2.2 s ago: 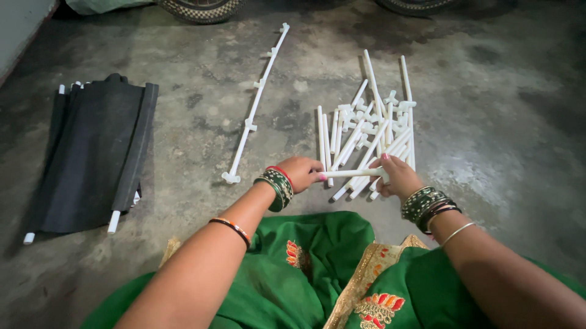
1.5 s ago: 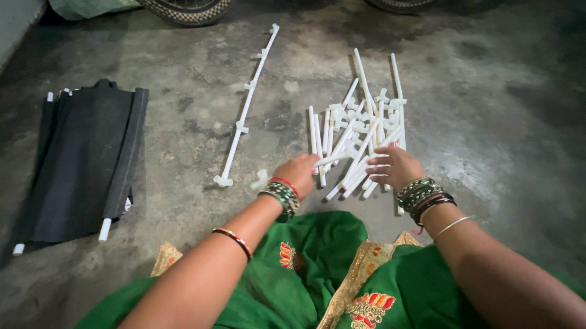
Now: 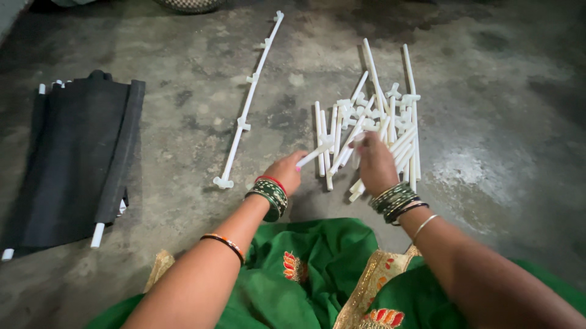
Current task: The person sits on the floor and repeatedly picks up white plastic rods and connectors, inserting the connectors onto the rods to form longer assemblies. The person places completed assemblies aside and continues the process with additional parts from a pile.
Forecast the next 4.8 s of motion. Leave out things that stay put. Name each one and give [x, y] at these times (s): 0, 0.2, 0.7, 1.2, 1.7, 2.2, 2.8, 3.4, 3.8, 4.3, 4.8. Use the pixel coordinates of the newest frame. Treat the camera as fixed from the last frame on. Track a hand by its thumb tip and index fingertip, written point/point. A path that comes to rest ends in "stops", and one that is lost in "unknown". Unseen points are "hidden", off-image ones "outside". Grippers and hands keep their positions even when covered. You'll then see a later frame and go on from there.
white plastic rod with end connector: [305, 161] [305, 158] [312, 160] [277, 180] [271, 178] [268, 169] [280, 175] [269, 177] [270, 174] [265, 179] [259, 185]
white plastic connector: [328, 143] [332, 139] [341, 146] [332, 159] [333, 163] [337, 164] [327, 154] [330, 155] [329, 158] [313, 154] [302, 154]
white plastic rod: [358, 139] [377, 132] [387, 159] [385, 161] [392, 158] [389, 166] [376, 134] [379, 143] [376, 151] [357, 141] [341, 139]
left hand: [298, 169]/[305, 156] [306, 163]/[308, 153] [318, 161]/[314, 161] [329, 168]/[324, 164] [329, 172]/[325, 165] [333, 172]/[322, 168] [326, 160]/[322, 160] [331, 165]/[318, 164] [330, 167]/[318, 163] [319, 159]/[312, 145] [307, 159]/[303, 147]
right hand: [364, 148]/[362, 137] [379, 140]/[379, 128] [364, 153]/[358, 142] [349, 167]/[347, 158] [348, 169]/[349, 163] [349, 170]/[350, 168] [382, 137]/[373, 129] [374, 139]/[370, 140] [373, 145]/[365, 151] [390, 145]/[380, 143] [374, 152]/[372, 136]

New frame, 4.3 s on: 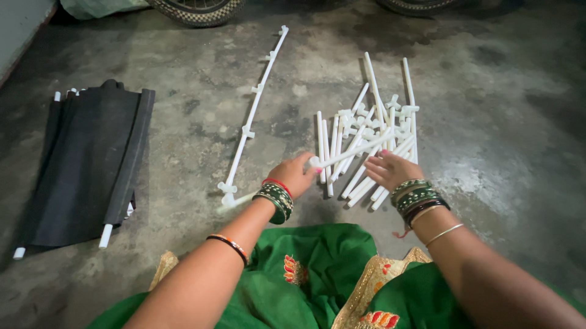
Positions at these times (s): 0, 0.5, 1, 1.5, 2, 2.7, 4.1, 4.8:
white plastic rod with end connector: [267, 187] [261, 193] [260, 197] [260, 194] [262, 182] [262, 185] [250, 184] [254, 164]
white plastic rod: [356, 151] [341, 149] [340, 150] [342, 143] [358, 139] [361, 155] [356, 161] [354, 162]
white plastic connector: hidden hidden hidden [383, 149] [410, 149] [412, 150] [409, 146] [407, 156]
left hand: [319, 169]/[313, 155] [308, 168]/[304, 156] [308, 169]/[302, 158] [309, 164]/[305, 155] [324, 159]/[315, 148] [326, 170]/[317, 156] [318, 173]/[307, 166] [320, 170]/[313, 149]
right hand: [389, 155]/[379, 154] [374, 162]/[372, 146] [362, 161]/[356, 152] [387, 150]/[388, 148] [413, 152]/[416, 148] [407, 151]/[408, 144] [401, 147]/[402, 148] [399, 149]/[405, 150]

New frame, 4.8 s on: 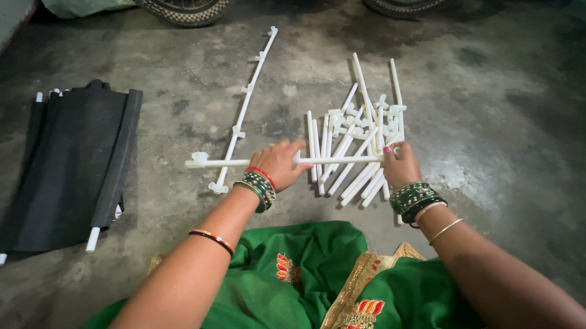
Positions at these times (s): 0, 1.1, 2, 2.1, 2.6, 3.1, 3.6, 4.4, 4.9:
white plastic rod with end connector: [243, 163] [228, 186] [221, 179] [226, 181] [237, 186] [235, 187] [249, 173] [244, 172] [241, 169]
white plastic rod: [342, 160] [341, 169] [339, 177] [340, 171] [342, 173] [342, 177] [350, 169] stops
white plastic connector: [392, 154] [375, 164] [374, 174] [376, 167] [374, 167] [375, 171] [395, 165] stops
left hand: [308, 168]/[301, 147] [321, 180]/[309, 175] [324, 183]/[307, 179] [324, 181]/[308, 176] [326, 182]/[311, 178] [325, 186]/[310, 181] [308, 178]/[298, 159] [312, 173]/[295, 164] [313, 174]/[294, 164]
right hand: [385, 148]/[391, 148] [370, 144]/[368, 165] [380, 148]/[369, 171] [382, 138]/[370, 164] [388, 140]/[375, 162] [382, 144]/[373, 169] [406, 137]/[389, 162] [409, 140]/[402, 153] [410, 138]/[403, 155]

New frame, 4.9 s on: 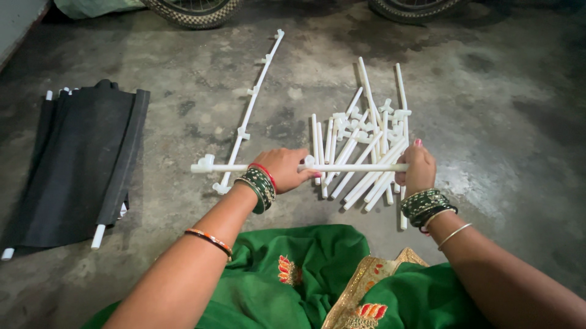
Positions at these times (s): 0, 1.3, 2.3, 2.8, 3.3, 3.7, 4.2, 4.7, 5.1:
white plastic rod with end connector: [247, 167] [261, 184] [226, 198] [225, 203] [224, 204] [224, 205] [240, 197] stops
white plastic rod: [357, 168] [360, 166] [308, 146] [300, 141] [300, 143] [301, 143] [309, 136] [340, 161] [336, 162]
white plastic connector: [403, 167] [404, 154] [341, 121] [328, 113] [327, 117] [328, 118] [336, 106] [376, 147] [374, 148]
white plastic rod: hidden hidden hidden hidden hidden hidden [384, 144] [429, 148] [428, 148]
left hand: [319, 175]/[300, 164] [324, 179]/[314, 160] [294, 161]/[285, 160] [287, 160]/[276, 161] [288, 161]/[279, 162] [289, 161]/[279, 161] [291, 159]/[286, 157] [304, 176]/[311, 169] [308, 177]/[309, 170]
right hand: [417, 142]/[409, 158] [417, 138]/[398, 144] [367, 161]/[363, 157] [330, 166]/[326, 155] [330, 161]/[331, 158] [331, 164]/[342, 157] [363, 157]/[363, 157] [400, 144]/[397, 145] [400, 146]/[396, 147]

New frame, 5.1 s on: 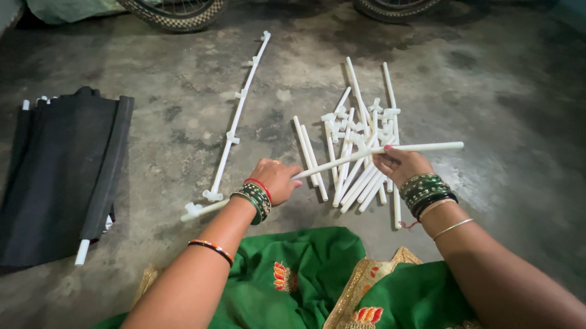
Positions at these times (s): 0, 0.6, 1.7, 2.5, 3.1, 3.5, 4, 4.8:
white plastic rod with end connector: [232, 201] [235, 205] [175, 205] [165, 190] [165, 186] [176, 196] [161, 172] [188, 195]
white plastic rod: [327, 165] [326, 168] [272, 182] [262, 179] [263, 176] [270, 182] [267, 176] [289, 180]
white plastic connector: [363, 150] [359, 151] [326, 167] [313, 169] [315, 167] [320, 172] [323, 176] [338, 169]
white plastic rod: [418, 147] [412, 148] [375, 158] [365, 168] [366, 167] [371, 171] [367, 184] [388, 170]
left hand: [299, 182]/[299, 174] [304, 183]/[313, 169] [325, 172]/[313, 170] [316, 178]/[302, 176] [317, 178]/[303, 173] [319, 182]/[309, 180] [319, 186]/[303, 180] [316, 181]/[309, 177]
right hand: [390, 146]/[386, 148] [385, 148]/[380, 150] [350, 163]/[345, 166] [340, 174]/[340, 168] [334, 173]/[337, 167] [337, 177]/[341, 173] [338, 184]/[340, 186] [339, 174]/[335, 160]

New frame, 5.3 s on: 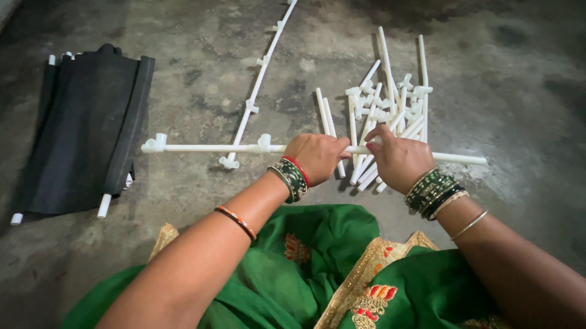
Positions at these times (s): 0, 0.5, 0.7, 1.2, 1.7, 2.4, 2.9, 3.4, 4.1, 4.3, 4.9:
white plastic rod with end connector: [211, 148] [208, 166] [202, 167] [184, 176] [167, 194] [178, 205] [172, 203] [173, 184] [158, 205] [159, 206] [174, 202]
white plastic connector: hidden hidden hidden [332, 147] [316, 137] [311, 137] [311, 135] [325, 126] [322, 134] [321, 135] [325, 139]
white plastic rod: [317, 149] [310, 160] [304, 156] [280, 159] [267, 157] [267, 161] [266, 159] [273, 148] [266, 160] [266, 160] [273, 160]
white plastic connector: [374, 146] [363, 153] [356, 147] hidden hidden hidden hidden hidden hidden hidden hidden
white plastic rod: [434, 156] [418, 159] [405, 151] [370, 145] [357, 128] [348, 125] [347, 124] [374, 118] [373, 127] [372, 128] [375, 132]
white plastic connector: hidden hidden hidden hidden hidden [391, 113] [397, 114] [427, 113] [432, 120] stops
left hand: [349, 154]/[337, 151] [347, 165]/[345, 144] [337, 157]/[335, 151] [339, 158]/[335, 134] [324, 140]/[319, 136] [316, 141]/[312, 136] [316, 137]/[313, 133] [335, 132]/[330, 125] [334, 141]/[327, 135] [332, 144]/[326, 137] [334, 150]/[331, 140]
right hand: [371, 145]/[374, 138] [359, 153]/[360, 142] [378, 139]/[381, 129] [396, 136]/[393, 137] [403, 135]/[403, 121] [381, 138]/[388, 108] [395, 117]/[394, 109] [427, 116]/[421, 108] [436, 123]/[433, 116] [436, 124]/[436, 119] [441, 124]/[435, 113]

